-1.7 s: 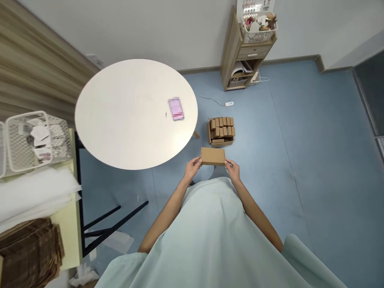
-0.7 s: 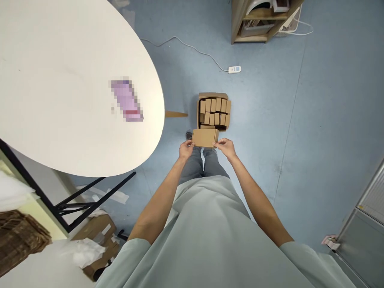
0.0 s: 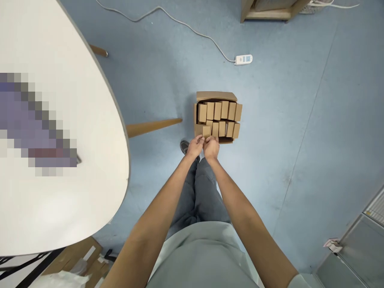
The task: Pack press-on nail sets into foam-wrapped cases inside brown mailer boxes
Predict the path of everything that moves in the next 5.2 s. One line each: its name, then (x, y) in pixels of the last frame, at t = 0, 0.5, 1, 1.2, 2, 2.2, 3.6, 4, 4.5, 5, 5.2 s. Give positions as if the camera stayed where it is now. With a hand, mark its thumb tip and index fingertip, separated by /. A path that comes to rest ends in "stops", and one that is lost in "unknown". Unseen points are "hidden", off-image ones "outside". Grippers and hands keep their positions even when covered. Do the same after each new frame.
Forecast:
small brown mailer box: (205, 135) (205, 139) (211, 159) (211, 159) hidden hidden hidden hidden hidden hidden hidden
left hand: (203, 138)/(204, 135) (201, 140)/(202, 137) (211, 212)/(212, 199) outside/(222, 247) unknown
right hand: (204, 139)/(205, 141) (203, 143)/(203, 141) (226, 195)/(223, 195) (237, 229)/(236, 227) unknown

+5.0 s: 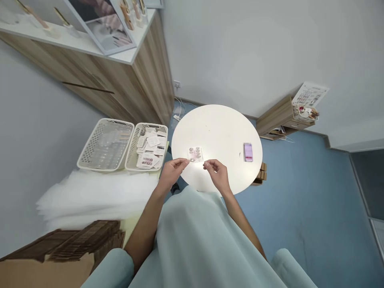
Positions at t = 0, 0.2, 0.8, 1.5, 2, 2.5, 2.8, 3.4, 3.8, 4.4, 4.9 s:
white card of pink press-on nails: (196, 154) (206, 157) (209, 165) (203, 161) (204, 162) (207, 170) (204, 161) (207, 161) (204, 163) (208, 165) (206, 168)
left hand: (190, 160)/(190, 164) (207, 163)/(204, 167) (211, 160)/(214, 173) (209, 166)/(203, 161) (202, 165)/(199, 164) (208, 180)/(214, 167) (210, 172)/(203, 159) (204, 163)/(201, 158) (209, 166)/(201, 152) (207, 163)/(205, 160) (208, 167)/(214, 166)
right hand: (205, 163)/(204, 165) (217, 163)/(215, 167) (225, 164)/(222, 167) (213, 157)/(213, 161) (215, 156)/(216, 161) (217, 159)/(215, 164) (217, 159)/(215, 161) (220, 155)/(219, 161) (218, 157)/(216, 162) (222, 158)/(220, 164) (221, 160)/(218, 164)

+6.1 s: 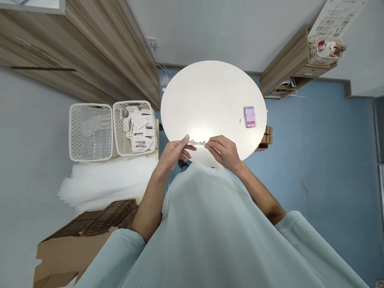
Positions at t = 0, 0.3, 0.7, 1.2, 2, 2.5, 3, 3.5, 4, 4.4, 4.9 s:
white card of pink press-on nails: (197, 143) (196, 142) (198, 144) (191, 147) (184, 147) (184, 147) (184, 147) (184, 147) hidden hidden hidden
clear hinged plastic case: hidden hidden hidden hidden hidden hidden (78, 128) (137, 146) (185, 150) (207, 148) (209, 143)
left hand: (189, 134)/(194, 146) (196, 141)/(194, 135) (199, 143)/(198, 136) (188, 145)/(188, 141) (120, 157)/(123, 153) (88, 135)/(72, 127) (94, 134)/(81, 121) (139, 158)/(140, 134) (190, 163)/(189, 141) (215, 159)/(209, 138) (210, 146)/(205, 137)
right hand: (207, 145)/(205, 147) (204, 151)/(203, 139) (203, 151)/(201, 128) (191, 150)/(183, 133) (173, 148)/(168, 132) (144, 152)/(136, 133) (147, 155)/(139, 136) (139, 162)/(137, 134) (183, 163)/(184, 140) (204, 159)/(207, 138) (209, 158)/(214, 131)

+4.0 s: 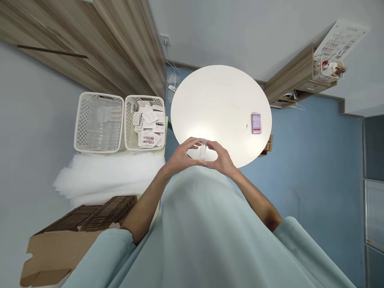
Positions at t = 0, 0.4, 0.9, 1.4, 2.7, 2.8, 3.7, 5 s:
white card of pink press-on nails: hidden hidden hidden hidden (195, 145) (194, 145) (228, 140) (222, 154)
clear hinged plastic case: (203, 150) (223, 149) (226, 145) (222, 141) (170, 157) (167, 158) (209, 147) (222, 147)
left hand: (208, 163)/(208, 141) (231, 161)/(226, 140) (229, 148)/(222, 139) (217, 150)/(212, 145) (165, 163)/(153, 149) (162, 164)/(149, 150) (207, 150)/(203, 141) (217, 150)/(214, 140)
right hand: (199, 162)/(201, 140) (219, 160)/(223, 140) (225, 160)/(231, 134) (228, 143)/(225, 149) (195, 149)/(197, 140) (195, 149)/(197, 141) (230, 143)/(234, 140) (234, 131)/(230, 139)

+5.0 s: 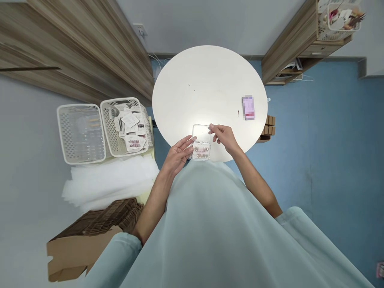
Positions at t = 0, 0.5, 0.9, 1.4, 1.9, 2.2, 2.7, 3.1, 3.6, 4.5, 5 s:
white card of pink press-on nails: (202, 151) (197, 150) (195, 146) (193, 145) (182, 146) stops
clear hinged plastic case: (202, 143) (196, 146) (195, 146) (193, 145) (182, 146) (177, 144) stops
white foam wrapping sheet: (112, 178) (112, 178) (112, 178) (112, 178) (112, 178) (112, 178) (112, 178) (112, 178) (113, 177) (92, 170) (139, 136)
left hand: (194, 148)/(192, 136) (188, 146)/(187, 138) (185, 142)/(186, 134) (184, 142)/(183, 132) (178, 152)/(176, 146) (174, 149)/(173, 146) (176, 149)/(176, 146) (147, 163)/(147, 159) (122, 183)/(114, 181) (99, 183)/(110, 177) (165, 147)/(157, 140)
right hand: (209, 124)/(210, 133) (204, 133)/(204, 134) (201, 153)/(205, 148) (198, 153)/(203, 155) (185, 153)/(191, 155) (179, 150)/(184, 152) (184, 149)/(184, 150) (182, 152)/(184, 152) (137, 169)/(139, 167) (83, 185)/(96, 176) (172, 138)/(176, 141)

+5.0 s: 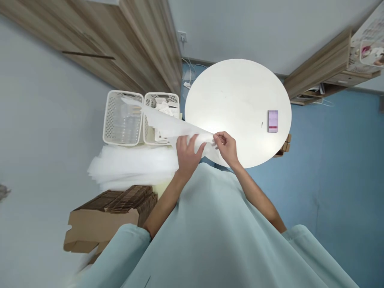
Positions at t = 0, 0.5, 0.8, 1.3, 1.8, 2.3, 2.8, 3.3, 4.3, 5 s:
white card of pink press-on nails: (204, 143) (204, 143) (204, 143) (207, 142) (230, 144) (233, 146) (230, 144) hidden hidden hidden
clear hinged plastic case: (204, 143) (204, 143) (204, 143) (207, 142) (229, 144) (233, 146) (229, 144) hidden hidden hidden
white foam wrapping sheet: (175, 128) (228, 134) (229, 132) (229, 131) (231, 131) (234, 131) (228, 130) (227, 131) stops
left hand: (204, 142)/(197, 134) (227, 140)/(220, 137) (224, 137)/(219, 132) (204, 149)/(205, 138) (224, 150)/(227, 140) (228, 151)/(232, 142) (227, 148)/(227, 140) (224, 146)/(224, 147) (234, 159)/(235, 146) (228, 160)/(234, 152)
right hand: (214, 134)/(214, 138) (255, 131)/(252, 135) (251, 133)/(250, 137) (249, 132)/(250, 135) (250, 143)/(251, 143) (249, 152)/(248, 154) (232, 151)/(232, 153) (229, 152)/(229, 154) (233, 148)/(236, 152) (238, 151)/(236, 147)

